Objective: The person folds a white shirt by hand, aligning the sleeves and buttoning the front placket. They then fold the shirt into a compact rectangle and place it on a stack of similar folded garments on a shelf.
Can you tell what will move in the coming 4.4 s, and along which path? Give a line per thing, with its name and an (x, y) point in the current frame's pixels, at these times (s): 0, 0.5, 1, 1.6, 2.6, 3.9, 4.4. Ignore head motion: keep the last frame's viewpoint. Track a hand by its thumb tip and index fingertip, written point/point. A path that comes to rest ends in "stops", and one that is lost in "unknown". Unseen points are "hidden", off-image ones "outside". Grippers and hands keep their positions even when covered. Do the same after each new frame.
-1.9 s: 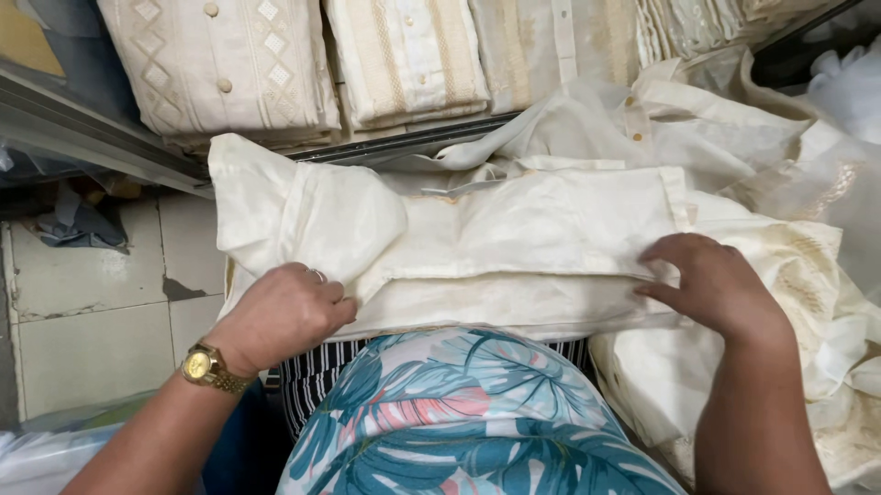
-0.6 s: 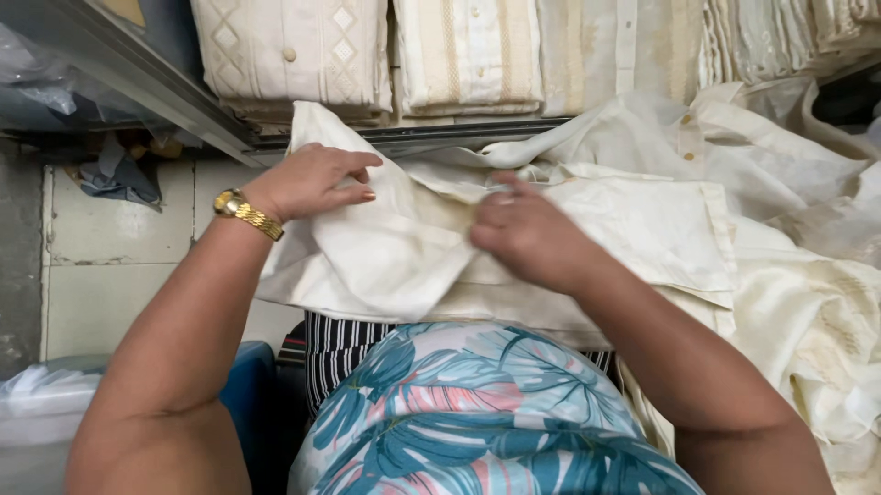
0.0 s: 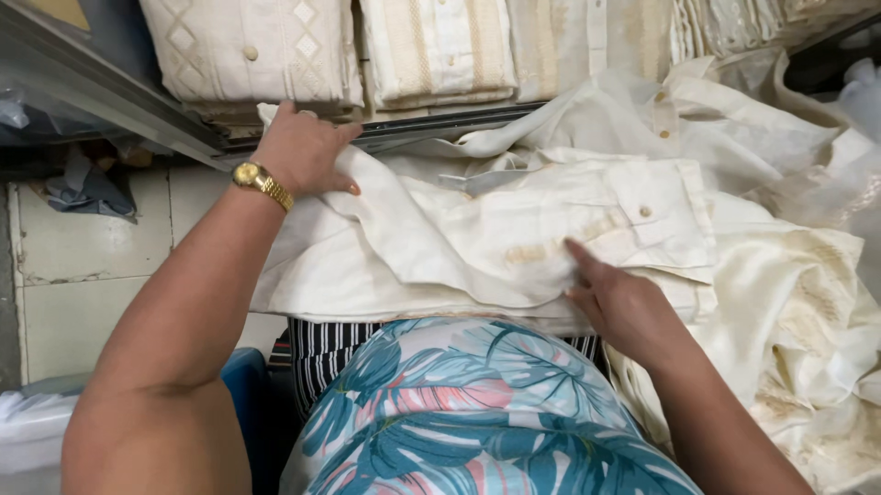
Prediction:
white shirt with peach embroidered stripes: (482, 245) (481, 235) (473, 236) (471, 234) (463, 230) (291, 216) (382, 135)
left hand: (358, 199)/(360, 140) (327, 164)/(262, 112) (319, 175)/(245, 138) (462, 298)/(469, 271) (533, 313)/(575, 259) (245, 291)/(220, 273) (393, 187)/(310, 106)
right hand: (578, 300)/(576, 253) (618, 236)/(645, 201) (633, 234)/(661, 182) (653, 304)/(659, 304) (658, 273)/(660, 267) (348, 351)/(296, 273) (450, 147)/(451, 127)

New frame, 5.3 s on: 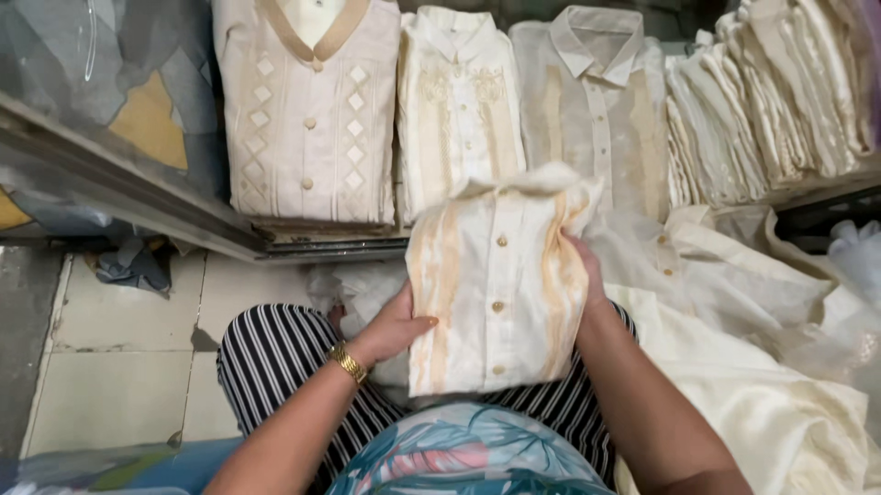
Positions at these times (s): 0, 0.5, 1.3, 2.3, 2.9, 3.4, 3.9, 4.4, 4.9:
white shirt with peach embroidered stripes: (496, 286) (455, 44) (470, 54) (524, 104) (546, 206) stops
cream embroidered shirt with knot buttons: (736, 392) (736, 392) (736, 392) (736, 392) (727, 451) (730, 449) (633, 392) (487, 387) (488, 398)
left hand: (438, 329)/(433, 276) (428, 160)/(413, 118) (477, 124)/(475, 83) (446, 238)/(453, 180) (437, 258)/(425, 202) (465, 293)/(467, 249) (516, 368)/(521, 356) (352, 416)/(387, 369) (383, 424)/(414, 368)
right hand: (558, 217)/(527, 209) (521, 113)/(523, 97) (463, 239)/(474, 187) (586, 343)/(599, 291) (742, 448)/(799, 419) (725, 402)/(725, 408) (551, 461)/(554, 420) (573, 434)/(602, 388) (617, 410)/(599, 399)

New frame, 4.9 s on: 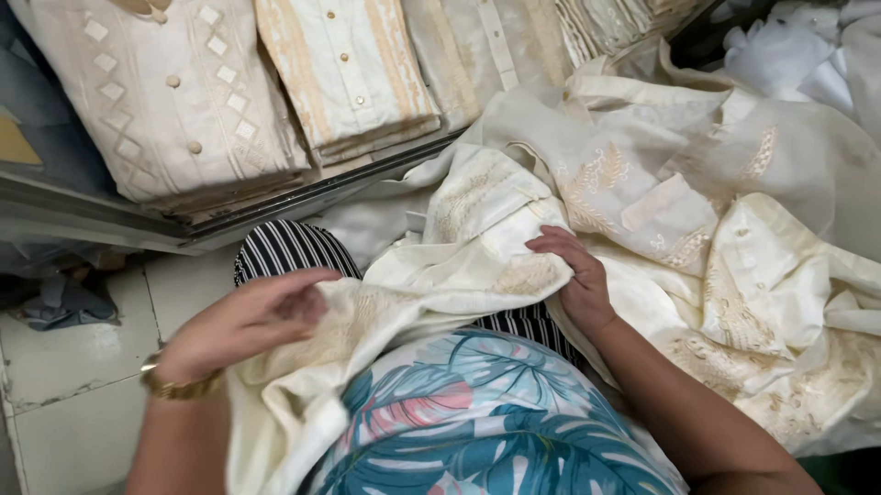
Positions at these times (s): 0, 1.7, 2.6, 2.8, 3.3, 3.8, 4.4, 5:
cream embroidered shirt with knot buttons: (413, 282) (261, 191) (480, 237) (476, 240) (475, 263) (469, 255) (476, 247) (475, 238)
left hand: (315, 335)/(339, 282) (190, 194)/(206, 197) (334, 299)/(301, 249) (311, 316)/(290, 268) (309, 372)/(325, 362) (421, 290)/(414, 290) (421, 298)/(414, 291) (441, 267)/(436, 262)
right hand: (552, 264)/(535, 261) (433, 247)/(418, 231) (541, 253)/(541, 218) (545, 338)/(539, 277) (652, 291)/(641, 278) (451, 258)/(450, 256) (439, 274)/(431, 270) (439, 249)/(439, 246)

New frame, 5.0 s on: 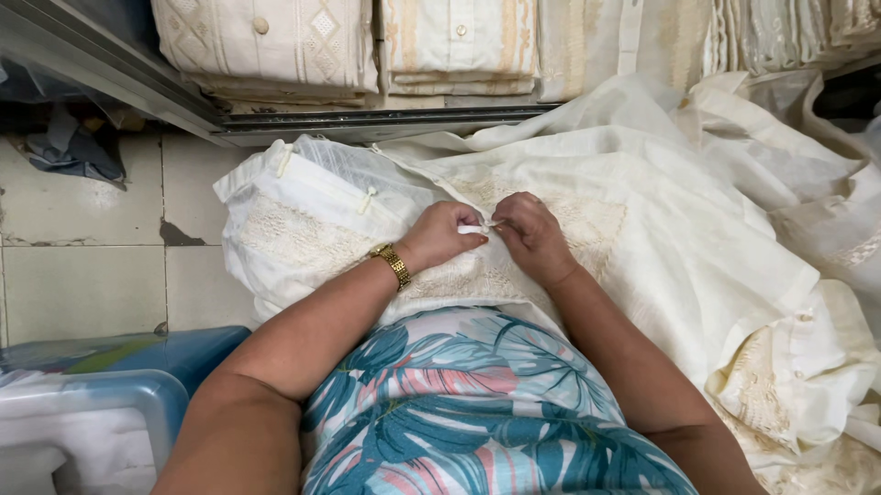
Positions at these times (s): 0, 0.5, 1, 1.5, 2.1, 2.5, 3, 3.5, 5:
right hand: (495, 230)/(496, 227) (495, 233)/(490, 237) (496, 232)/(489, 237) (496, 231)/(491, 232) (501, 249)/(501, 248) (495, 247)/(493, 249) (495, 250)/(493, 252) stops

